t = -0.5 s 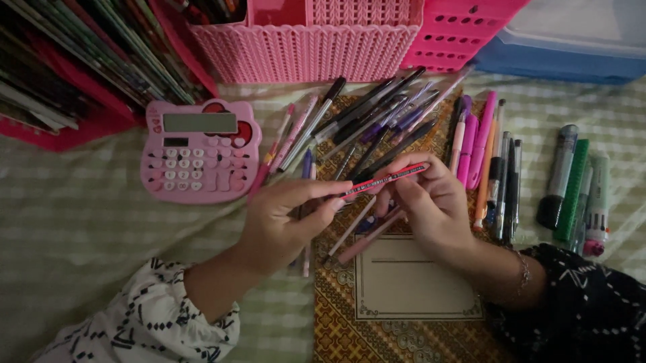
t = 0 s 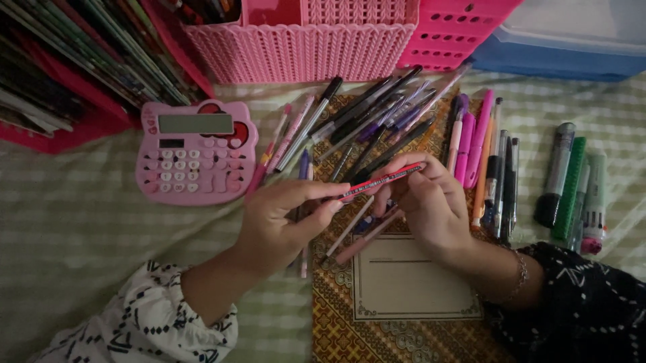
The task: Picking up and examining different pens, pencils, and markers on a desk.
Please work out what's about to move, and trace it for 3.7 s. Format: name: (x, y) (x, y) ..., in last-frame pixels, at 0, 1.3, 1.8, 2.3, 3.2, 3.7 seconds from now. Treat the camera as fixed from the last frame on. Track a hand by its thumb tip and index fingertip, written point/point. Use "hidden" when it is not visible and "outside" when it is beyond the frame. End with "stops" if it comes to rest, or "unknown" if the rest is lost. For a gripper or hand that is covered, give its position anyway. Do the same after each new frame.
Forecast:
red and black pencil: (381, 182) (370, 175) (366, 176) (381, 202) (382, 195) (341, 202)
left hand: (333, 207)/(342, 188) (324, 196)/(334, 178) (322, 194)/(330, 179) (350, 220)/(350, 202) (339, 210)/(338, 182) (313, 198)/(297, 170)
right hand: (414, 174)/(393, 169) (409, 174)/(402, 161) (410, 176)/(401, 167) (411, 198)/(461, 158) (414, 198)/(434, 186) (363, 220)/(368, 188)

